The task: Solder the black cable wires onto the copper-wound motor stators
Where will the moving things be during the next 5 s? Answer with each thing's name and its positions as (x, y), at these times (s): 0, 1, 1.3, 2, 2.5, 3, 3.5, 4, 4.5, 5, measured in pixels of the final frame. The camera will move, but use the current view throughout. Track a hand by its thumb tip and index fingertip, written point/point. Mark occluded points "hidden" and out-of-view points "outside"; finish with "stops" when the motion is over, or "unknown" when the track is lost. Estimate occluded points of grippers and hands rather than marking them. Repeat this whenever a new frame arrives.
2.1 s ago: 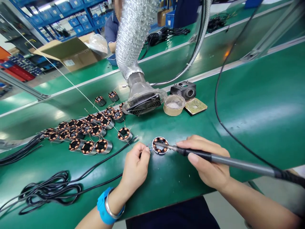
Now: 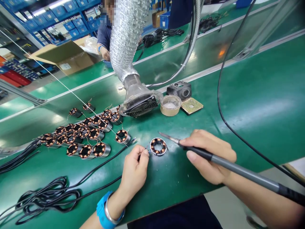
soldering iron: (214, 159) (170, 155) (171, 154) (162, 149) (160, 149) (160, 161) (175, 161) (172, 150) (177, 153) (177, 156)
copper-wound motor stator: (158, 147) (154, 146) (154, 145) (152, 145) (150, 147) (151, 160) (165, 172) (166, 176) stops
copper-wound motor stator: (123, 137) (123, 137) (123, 137) (123, 137) (123, 137) (123, 137) (123, 137) (158, 151) stops
black cable: (80, 198) (78, 197) (80, 197) (80, 198) (80, 198) (80, 198) (127, 212) stops
left hand: (146, 149)/(146, 159) (145, 151)/(147, 155) (148, 149)/(151, 154) (143, 153)/(149, 150) (142, 153)/(148, 154) (148, 166)/(153, 160) (115, 137)/(119, 135) (140, 144)/(147, 140) (149, 141)/(148, 153) (147, 149)/(146, 157)
right hand: (190, 151)/(182, 143) (156, 148)/(151, 149) (154, 149)/(151, 148) (153, 147)/(144, 144) (151, 149)/(142, 146) (153, 153)/(144, 153) (161, 165)/(153, 153) (159, 163)/(153, 144) (162, 159)/(160, 150) (159, 156)/(158, 149)

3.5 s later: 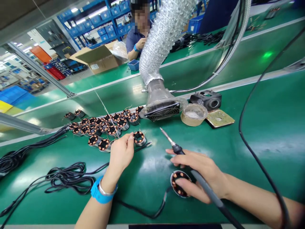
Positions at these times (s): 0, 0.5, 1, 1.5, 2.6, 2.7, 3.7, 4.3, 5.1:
soldering iron: (196, 175) (194, 162) (198, 167) (198, 170) (196, 169) (192, 168) (178, 178) (185, 166) (214, 164)
copper-wound motor stator: (139, 138) (176, 160) (175, 159) (174, 158) (174, 154) (172, 155) (164, 163) (167, 161) (175, 154)
black cable: (100, 168) (100, 168) (100, 168) (105, 168) (110, 171) (108, 172) (101, 178) (109, 174) (106, 174)
left hand: (132, 136)/(136, 135) (157, 149)/(164, 146) (168, 147)/(164, 159) (164, 155)/(161, 163) (164, 160)/(164, 164) (161, 157)/(165, 163) (155, 153)/(155, 163) (162, 157)/(159, 167) (158, 144)/(155, 150)
right hand: (179, 176)/(173, 160) (175, 172)/(172, 151) (180, 169)/(178, 159) (176, 165)/(177, 158) (176, 158)/(171, 158) (174, 158)/(168, 158) (161, 165)/(158, 166) (170, 158)/(163, 157) (189, 151)/(180, 139)

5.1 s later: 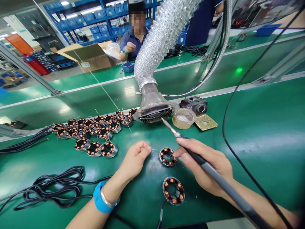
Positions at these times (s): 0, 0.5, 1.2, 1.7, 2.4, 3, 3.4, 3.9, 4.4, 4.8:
soldering iron: (205, 165) (207, 160) (201, 161) (198, 160) (195, 168) (199, 167) stops
black cable: (96, 182) (93, 178) (98, 175) stops
right hand: (182, 154)/(174, 142) (183, 152)/(179, 148) (180, 153)/(175, 148) (178, 154)/(173, 149) (178, 160)/(170, 153) (180, 159)/(172, 153) stops

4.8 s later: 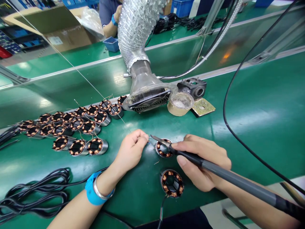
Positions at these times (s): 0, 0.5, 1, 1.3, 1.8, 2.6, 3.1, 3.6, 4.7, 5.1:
soldering iron: (206, 165) (206, 164) (191, 161) (180, 158) (180, 153) (180, 159) (222, 153) (219, 160) (233, 186) (200, 173)
copper-wound motor stator: (164, 148) (164, 148) (164, 149) (163, 150) (163, 150) (164, 150) (169, 151) stops
black cable: (82, 182) (82, 181) (80, 182) (78, 183) (76, 187) (86, 185) stops
left hand: (147, 135)/(145, 143) (147, 136)/(144, 144) (150, 138)/(146, 150) (151, 143)/(148, 153) (154, 141)/(146, 149) (148, 141)/(145, 150) (147, 146)/(146, 151) (149, 145)/(146, 152) (148, 144)/(146, 153) (148, 145)/(147, 156)
right hand: (181, 154)/(173, 148) (181, 155)/(173, 148) (168, 145)/(159, 142) (160, 145)/(151, 146) (161, 144)/(155, 142) (165, 147)/(156, 144) (193, 149)/(185, 143) (190, 156)/(183, 151) (199, 172)/(190, 165) (173, 153)/(167, 152)

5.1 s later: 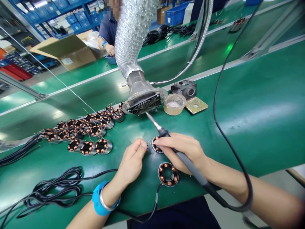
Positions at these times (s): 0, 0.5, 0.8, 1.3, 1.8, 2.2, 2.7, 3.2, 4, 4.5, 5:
soldering iron: (183, 158) (202, 167) (196, 167) (202, 166) (203, 166) (201, 162) (165, 157) (168, 163) (170, 153) (206, 155) (201, 150)
black cable: (96, 175) (95, 176) (96, 176) (96, 175) (97, 175) (96, 175) (92, 177) (92, 179) (95, 177) (95, 176) (97, 175)
right hand: (164, 145)/(156, 144) (179, 160)/(167, 152) (177, 161)/(164, 154) (180, 159)/(168, 151) (180, 159)/(168, 151) (177, 154)/(169, 143) (152, 147)/(143, 149) (155, 150)/(145, 149) (157, 144)/(151, 141) (181, 150)/(173, 141) (178, 148)/(172, 144)

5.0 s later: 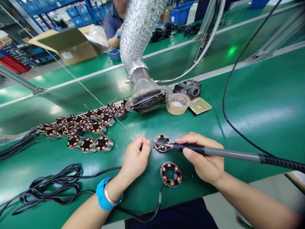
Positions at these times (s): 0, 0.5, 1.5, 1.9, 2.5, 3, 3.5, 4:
soldering iron: (209, 151) (203, 177) (228, 161) (217, 134) (169, 149) (176, 150) stops
left hand: (149, 140)/(147, 150) (149, 141)/(147, 151) (149, 141)/(147, 151) (149, 141)/(147, 151) (150, 144)/(146, 148) (152, 144)/(151, 148) (153, 141)/(153, 147) (152, 142)/(153, 146)
right hand: (184, 147)/(178, 143) (181, 166)/(171, 159) (199, 148)/(193, 140) (196, 124)/(194, 114) (160, 142)/(153, 143) (162, 144)/(156, 144) (162, 142)/(155, 140) (161, 143)/(154, 140)

